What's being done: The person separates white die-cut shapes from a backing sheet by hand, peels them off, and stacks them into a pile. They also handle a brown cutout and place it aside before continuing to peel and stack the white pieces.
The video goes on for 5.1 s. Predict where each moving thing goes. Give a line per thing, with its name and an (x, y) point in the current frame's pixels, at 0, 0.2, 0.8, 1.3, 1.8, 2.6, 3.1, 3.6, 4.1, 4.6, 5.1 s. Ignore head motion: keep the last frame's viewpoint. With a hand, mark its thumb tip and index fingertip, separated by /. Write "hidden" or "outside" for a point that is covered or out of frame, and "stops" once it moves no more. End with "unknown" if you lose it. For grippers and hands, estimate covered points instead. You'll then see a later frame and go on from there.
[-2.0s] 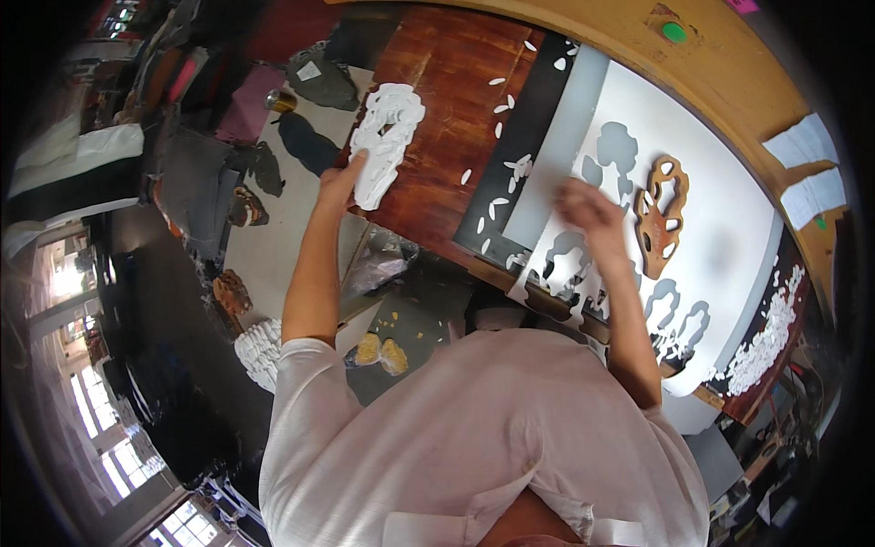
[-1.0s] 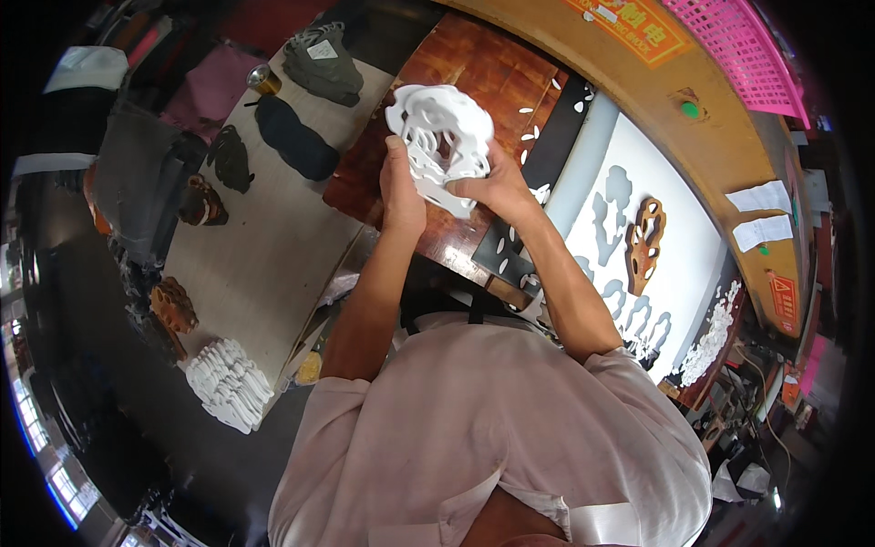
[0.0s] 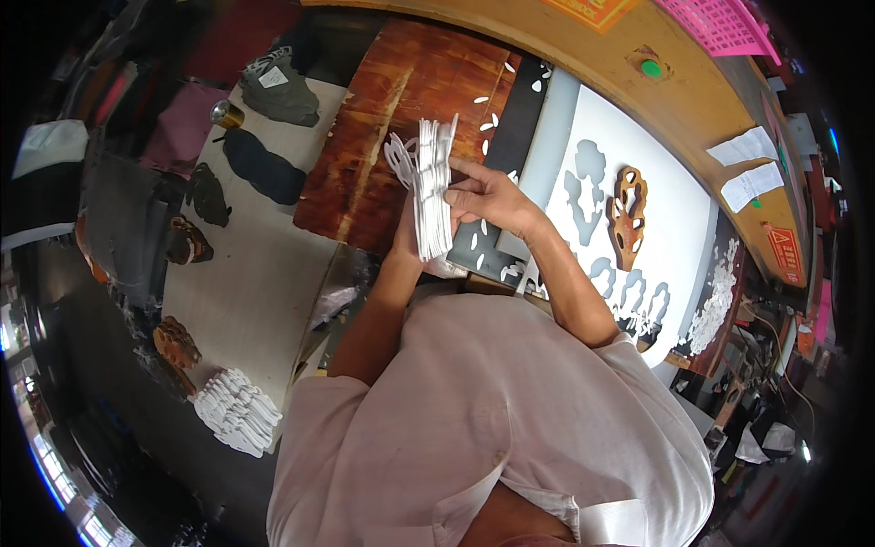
stack of white die-cut pieces: (432, 186) (434, 186) (433, 187) (435, 187) (435, 188) (435, 188) (434, 189) (433, 189) (437, 187) (446, 180) (406, 127)
left hand: (430, 176)/(456, 172) (435, 182)/(456, 178) (436, 181)/(449, 178) (432, 183)/(447, 173) (430, 183)/(447, 174) (428, 185)/(448, 176) (427, 184)/(449, 174) (423, 186)/(446, 172) (431, 180)/(453, 172) (420, 177)/(459, 169) (381, 129)/(390, 130)
right hand: (448, 190)/(449, 165) (451, 192)/(448, 168) (448, 191)/(446, 168) (462, 199)/(452, 171) (458, 199)/(449, 185) (450, 204)/(439, 185) (439, 206)/(440, 186) (440, 209)/(432, 192) (442, 207)/(437, 185) (451, 204)/(437, 184) (422, 179)/(442, 153)

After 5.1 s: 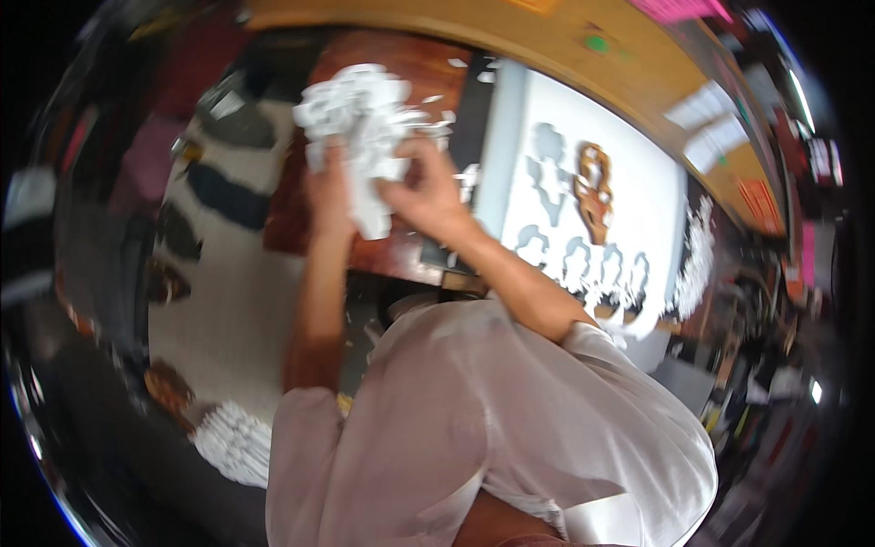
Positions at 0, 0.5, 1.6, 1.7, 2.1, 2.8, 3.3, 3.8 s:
stack of white die-cut pieces: (361, 137) (312, 185) (284, 195) stops
brown cutting die: (592, 191) (600, 188) (701, 297) (692, 285) (647, 193) (601, 181) hidden hidden
large white sheet: (595, 202) (595, 202) (595, 202) (595, 202) (595, 202) (595, 202) (585, 254) (579, 252)
reddish wooden sliding press table: (513, 175) (513, 175) (513, 175) (513, 175) (513, 175) (581, 219) (595, 265) (577, 263)
left hand: (335, 142)/(345, 142) (351, 177)/(315, 165) (527, 206)/(535, 183) (530, 206)/(536, 182) (535, 204)/(543, 180) (495, 227)/(499, 206) (481, 255)/(475, 252) (487, 260)/(484, 254)
right hand: (381, 185)/(398, 156) (595, 205)/(608, 190) (712, 315)/(703, 289) (709, 296)/(696, 277) (626, 218)/(636, 198) (583, 217)/(595, 199) (704, 271)/(702, 262) (607, 290)/(613, 280)

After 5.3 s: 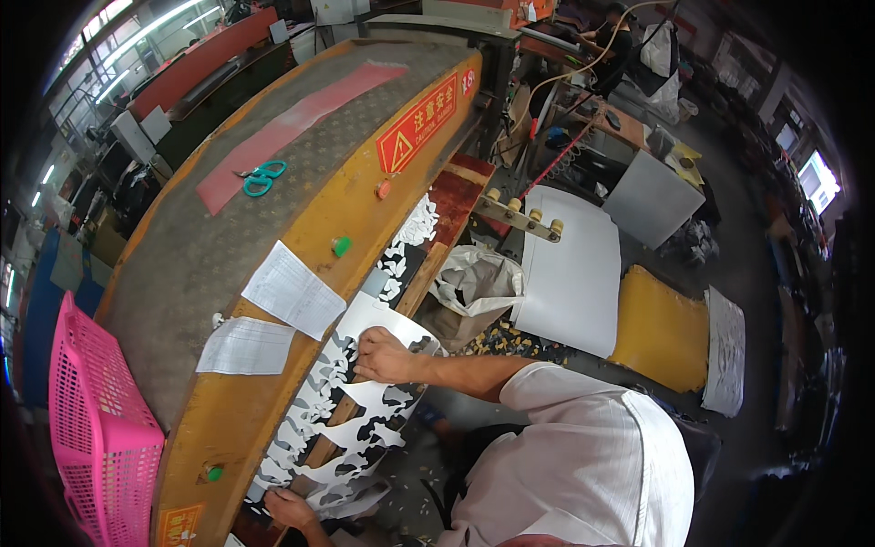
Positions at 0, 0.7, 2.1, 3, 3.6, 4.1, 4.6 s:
brown cutting die: hidden (272, 419) (255, 360) (309, 386) stops
large white sheet: (342, 397) (330, 409) (279, 402) (344, 416) (381, 431) (389, 440) (403, 446)
reddish wooden sliding press table: (328, 390) (330, 425) (281, 422) (341, 445) (382, 454) (389, 463) (410, 478)
left hand: (277, 489)/(274, 491) (291, 476)/(294, 472) (295, 435)/(282, 428) (351, 465)/(342, 462) (379, 478)/(374, 480) (410, 499)/(407, 500) (429, 504)/(425, 502)
right hand: (359, 371)/(364, 364) (317, 423)/(300, 398) (284, 382)/(266, 363) (380, 279)/(380, 251) (418, 416)/(418, 414) (467, 398)/(464, 398) (511, 353)/(503, 338)

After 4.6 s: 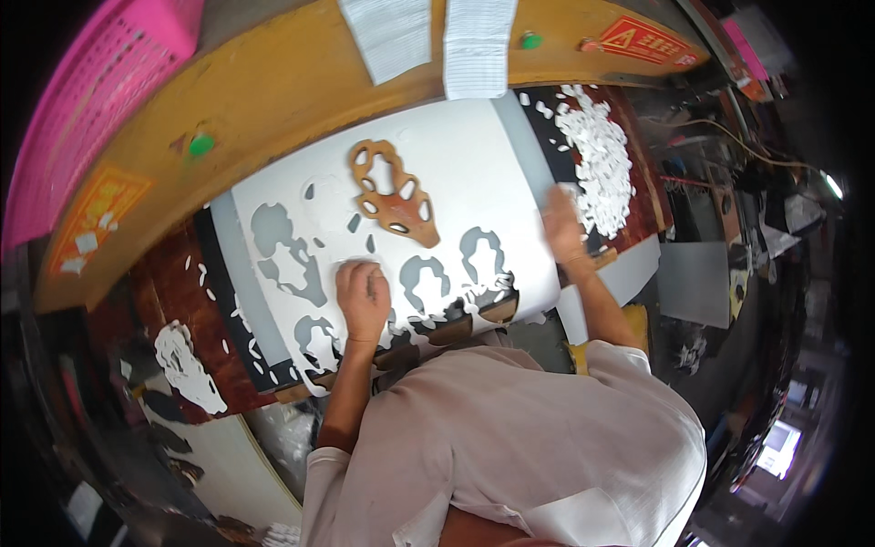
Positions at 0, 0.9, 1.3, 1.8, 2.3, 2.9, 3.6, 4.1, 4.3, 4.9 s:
brown cutting die: (392, 191) (452, 140) (503, 158) (441, 163) (450, 181) hidden hidden (487, 281) (495, 306) (567, 307)
large white sheet: (394, 226) (394, 226) (394, 226) (394, 226) (396, 243) (412, 281) (414, 276) (422, 324) (437, 332) (437, 332)
reddish wooden sliding press table: (376, 243) (367, 235) (367, 235) (367, 235) (379, 260) (400, 293) (399, 290) (406, 336) (416, 346) (416, 346)
left hand: (379, 274)/(379, 268) (386, 273)/(384, 269) (446, 187)/(433, 164) (385, 314)/(385, 311) (360, 336)/(356, 340) (363, 328)/(357, 330) (368, 341)/(363, 343) (426, 409)/(417, 413) (489, 393)/(486, 393) (523, 374)/(515, 378)
right hand: (547, 212)/(550, 196) (454, 151)/(452, 133) (506, 181)/(506, 153) (441, 202)/(439, 176) (540, 213)/(533, 207) (534, 269)/(537, 251) (489, 309)/(489, 304) (481, 319)/(485, 288) (490, 339)/(491, 314) (570, 313)/(573, 293)

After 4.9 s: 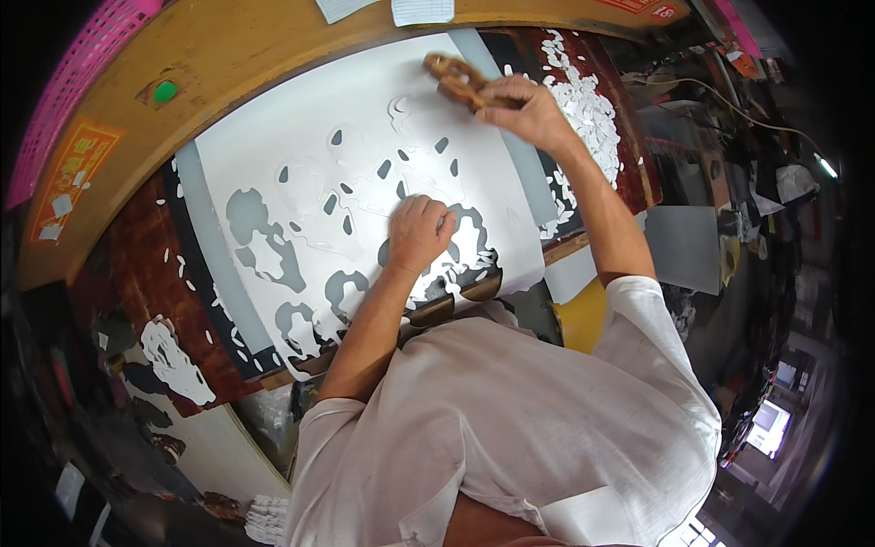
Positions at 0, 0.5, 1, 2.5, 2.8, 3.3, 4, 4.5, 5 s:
brown cutting die: (468, 86) (558, 110) (544, 128) stops
large white sheet: (366, 198) (366, 198) (364, 206) (358, 222) (364, 227) (357, 224) (343, 224) stops
single white die-cut piece: hidden hidden hidden (323, 273) (323, 273) (295, 142) (328, 246) (326, 173) (311, 164)
left hand: (450, 215)/(440, 218) (302, 296)/(288, 289) (254, 321)/(271, 338) (351, 329)/(362, 331) (335, 332)/(357, 335) (350, 328)/(362, 338) (295, 266)/(317, 284) (286, 296)/(304, 298) (321, 256)/(297, 241)
right hand: (484, 111)/(486, 93) (552, 133)/(560, 118) (526, 215)/(530, 218) (378, 294)/(349, 290) (385, 310)/(362, 303) (309, 112)/(315, 128) (305, 237)/(299, 242) (330, 152)/(321, 162) (321, 123)/(316, 136)

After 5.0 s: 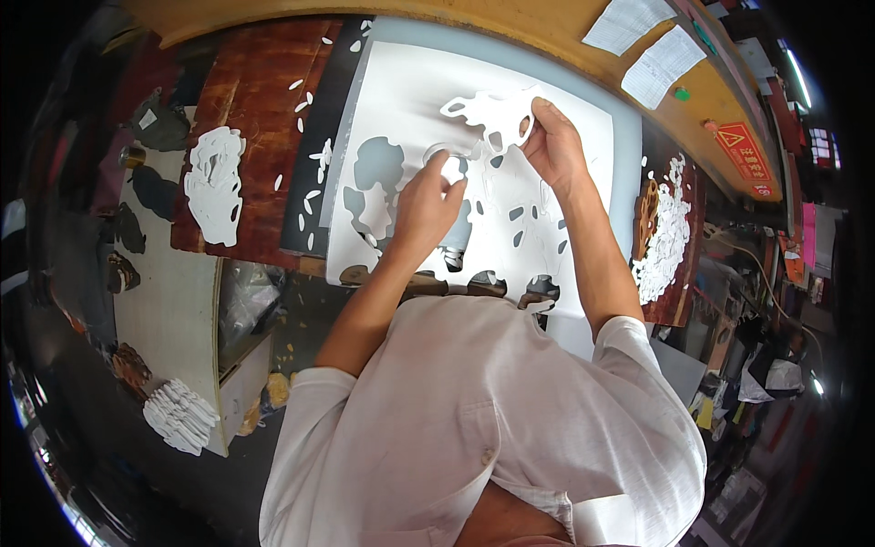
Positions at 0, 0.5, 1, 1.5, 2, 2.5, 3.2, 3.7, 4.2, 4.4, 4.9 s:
single white die-cut piece: (492, 116) (510, 184) (578, 199) (572, 177) (588, 148) (583, 148) (562, 139) (578, 159) (586, 177) (625, 180) (577, 164)
left hand: (460, 187)/(441, 161) (447, 189)/(428, 154) (449, 205)/(454, 191) (436, 196)/(436, 198) (434, 200)/(447, 180) (429, 220)/(432, 217) (351, 173)/(354, 166) (433, 210)/(430, 194) (502, 130)/(509, 130) (508, 91)/(504, 74) (482, 263)/(474, 263)
right hand: (540, 98)/(531, 103) (526, 175)/(512, 181) (639, 202)/(627, 206) (624, 186)/(617, 188) (642, 155)/(634, 153) (619, 150)/(615, 149) (606, 150)/(598, 147) (618, 157)/(611, 158) (636, 173)/(627, 172) (664, 192)/(659, 189) (594, 212)/(592, 194)

